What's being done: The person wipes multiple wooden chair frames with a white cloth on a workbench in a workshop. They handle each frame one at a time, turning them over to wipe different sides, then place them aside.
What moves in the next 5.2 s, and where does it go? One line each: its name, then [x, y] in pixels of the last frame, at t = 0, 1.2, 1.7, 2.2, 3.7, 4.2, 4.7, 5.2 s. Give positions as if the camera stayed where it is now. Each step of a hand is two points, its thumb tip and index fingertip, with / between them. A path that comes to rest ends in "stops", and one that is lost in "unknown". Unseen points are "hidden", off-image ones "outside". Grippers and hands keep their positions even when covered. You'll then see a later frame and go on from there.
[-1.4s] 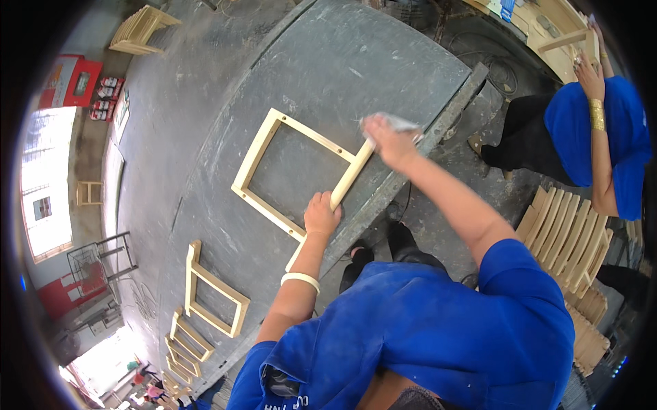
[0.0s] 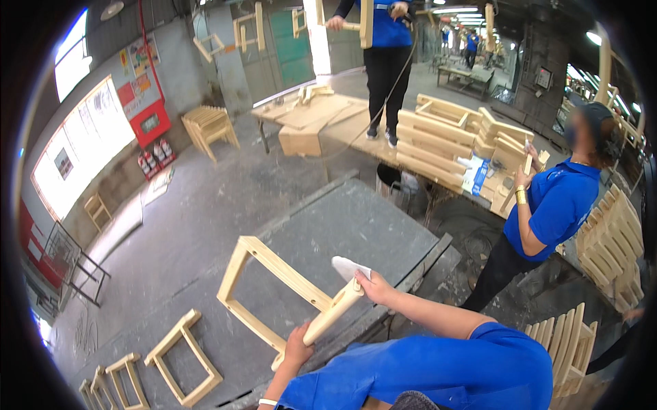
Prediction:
white sanding cloth: [350, 269] [340, 299] [343, 298] [347, 287] [295, 313] [177, 338] [187, 356] [296, 275]
wooden chair frame with straight rail: [287, 297] [282, 311] [271, 314] stops
wooden chair frame with wide armrest: [185, 359] [185, 359] [185, 359] [185, 359] [168, 350] [166, 362] [176, 386] [187, 367]
left hand: [312, 343]/[310, 323] [253, 362]/[249, 364] [255, 370]/[250, 367] [231, 356]/[229, 356] [174, 338]/[171, 336] [152, 374]/[158, 353] [157, 402]/[164, 391] [140, 404]/[150, 404]
right hand: [356, 273]/[350, 269] [343, 284]/[342, 290] [344, 286]/[343, 289] [347, 274]/[348, 275] [293, 303]/[297, 298] [173, 329]/[173, 321] [183, 350]/[173, 333] [301, 276]/[284, 275]

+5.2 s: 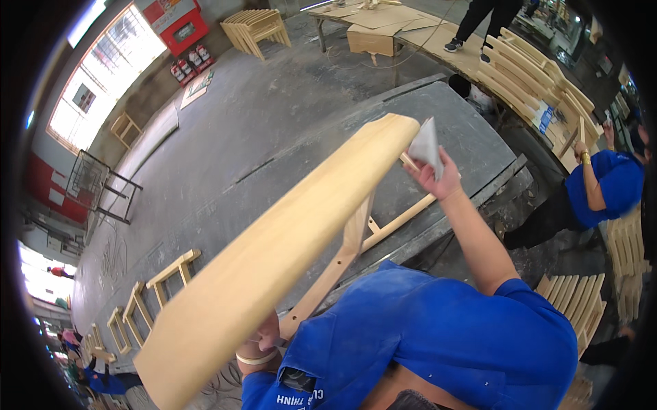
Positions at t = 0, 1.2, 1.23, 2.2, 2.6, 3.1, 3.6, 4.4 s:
white sanding cloth: [426, 147] [451, 163] [453, 164] [433, 156] [430, 158] [427, 162] [428, 162] [432, 139]
wooden chair frame with straight rail: [395, 205] [395, 205] [395, 205] [395, 205] [395, 205] [422, 147] [423, 136] [401, 177]
wooden chair frame with wide armrest: [293, 256] [346, 176] [350, 175] [386, 174] [385, 178] [385, 179] [390, 177] [383, 197]
left hand: [234, 333]/[256, 328] [259, 180]/[268, 151] [263, 178]/[272, 150] [351, 183]/[345, 179] [349, 190]/[338, 186] [366, 213]/[358, 209] [377, 210]/[367, 207] [351, 210]/[342, 210]
right hand: [432, 148]/[411, 146] [451, 168]/[428, 175] [452, 168]/[430, 174] [435, 153]/[432, 167] [436, 152]/[435, 159] [435, 152]/[429, 163] [436, 152]/[431, 161] [435, 136]/[430, 136]

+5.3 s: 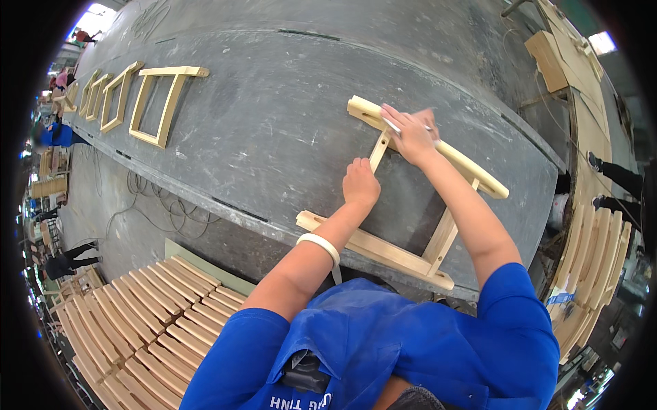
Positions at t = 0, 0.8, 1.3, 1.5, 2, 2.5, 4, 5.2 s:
white sanding cloth: [416, 125] [403, 114] [455, 148] [508, 195] [473, 229] [457, 219] [422, 273] [427, 258]
wooden chair frame with straight rail: [402, 207] [402, 205] [403, 211] [403, 209] [399, 206] [411, 208] [365, 180] [380, 169]
wooden chair frame with wide armrest: [416, 195] [418, 193] [410, 199] [407, 197] [408, 190] [418, 194] [369, 161] [389, 156]
left hand: [369, 175]/[366, 168] [372, 176]/[369, 170] [376, 177]/[370, 167] [376, 175]/[369, 165] [381, 170]/[372, 158] [387, 178]/[374, 170] [324, 170]/[320, 160] [338, 171]/[337, 153]
right hand: [382, 127]/[377, 108] [381, 130]/[367, 112] [433, 159]/[423, 143] [489, 199]/[489, 180] [500, 237]/[489, 225] [471, 227]/[460, 223] [401, 274]/[410, 256] [405, 251]/[418, 234]

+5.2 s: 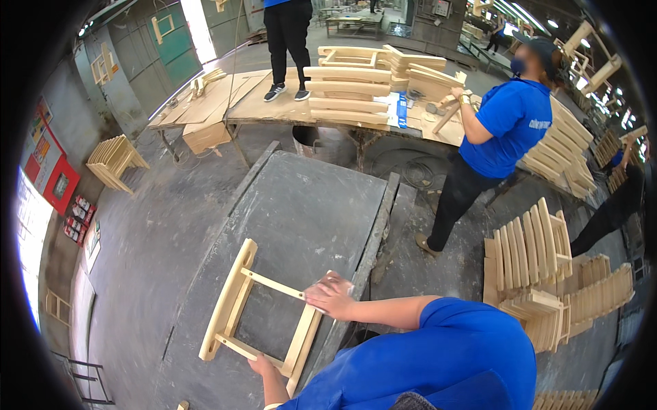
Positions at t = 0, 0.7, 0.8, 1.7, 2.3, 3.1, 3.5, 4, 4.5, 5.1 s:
white sanding cloth: [331, 291] [327, 309] [332, 297] [339, 350] [300, 255] [288, 288] [291, 263] [276, 295] [218, 368] [216, 384]
wooden chair frame with straight rail: [269, 320] [279, 318] [280, 319] [277, 306] [280, 298] [275, 325] [265, 330] stops
wooden chair frame with wide armrest: [259, 312] [265, 312] [265, 312] [268, 301] [266, 292] [261, 323] [247, 327] stops
left hand: [262, 353]/[251, 350] [264, 336]/[253, 337] [264, 334]/[252, 335] [260, 327]/[252, 327] [273, 322]/[262, 324] [263, 350]/[253, 350] [223, 369]/[223, 375] [188, 383]/[182, 399] outside outside
right hand: [323, 310]/[307, 301] [317, 319]/[305, 311] [322, 310]/[310, 302] [330, 359]/[318, 349] [295, 242]/[298, 249] [289, 273]/[293, 279] [289, 250]/[289, 253] [267, 282]/[270, 280] [225, 373]/[216, 365] [228, 401]/[214, 400]

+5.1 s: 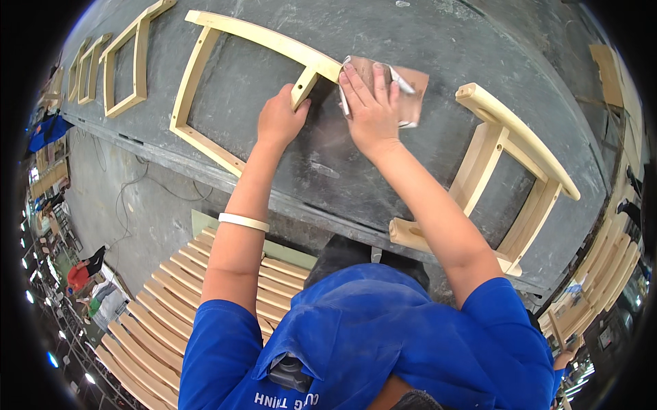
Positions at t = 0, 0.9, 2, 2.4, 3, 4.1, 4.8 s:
white sanding cloth: [388, 92] [388, 95] [334, 120] [282, 108] [283, 85] hidden [281, 121]
wooden chair frame with long leg: [246, 94] [251, 98] [264, 113] [301, 103] [301, 91] [315, 116] [316, 119]
left hand: [307, 101]/[296, 94] [308, 98]/[297, 96] [324, 124]/[328, 94] [285, 100]/[278, 94] [289, 96]/[282, 94] [284, 100]/[274, 96] [291, 105]/[283, 98]
right hand: [351, 114]/[343, 85] [350, 111]/[346, 83] [342, 92]/[346, 78] [333, 388]/[317, 366] [413, 158]/[408, 162] [391, 156]/[384, 152] [393, 162]/[387, 158]

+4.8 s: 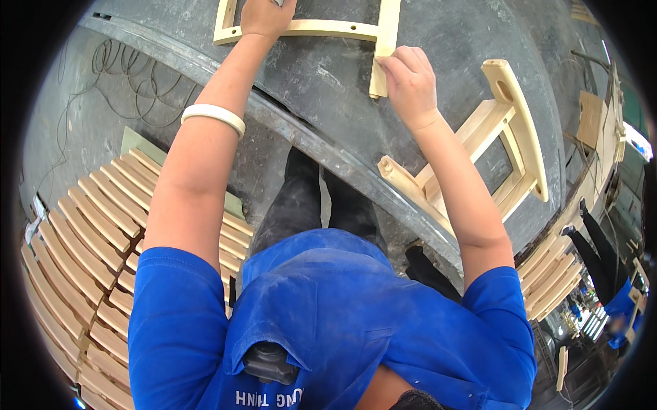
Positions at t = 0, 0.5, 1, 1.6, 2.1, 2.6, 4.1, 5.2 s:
white sanding cloth: [277, 2] outside outside outside outside outside [386, 58] [401, 129]
wooden chair frame with long leg: [318, 9] [318, 3] outside [327, 0] outside [336, 0] outside outside
left hand: outside outside outside outside outside [318, 1]/[308, 2] [381, 65]/[376, 42] [397, 45]/[375, 52]
right hand: [387, 75]/[382, 68] [386, 83]/[384, 80] [399, 89]/[399, 85] [387, 87]/[386, 83] [392, 96]/[390, 93] [391, 119]/[389, 116] [484, 136]/[488, 87] [370, 124]/[388, 100]

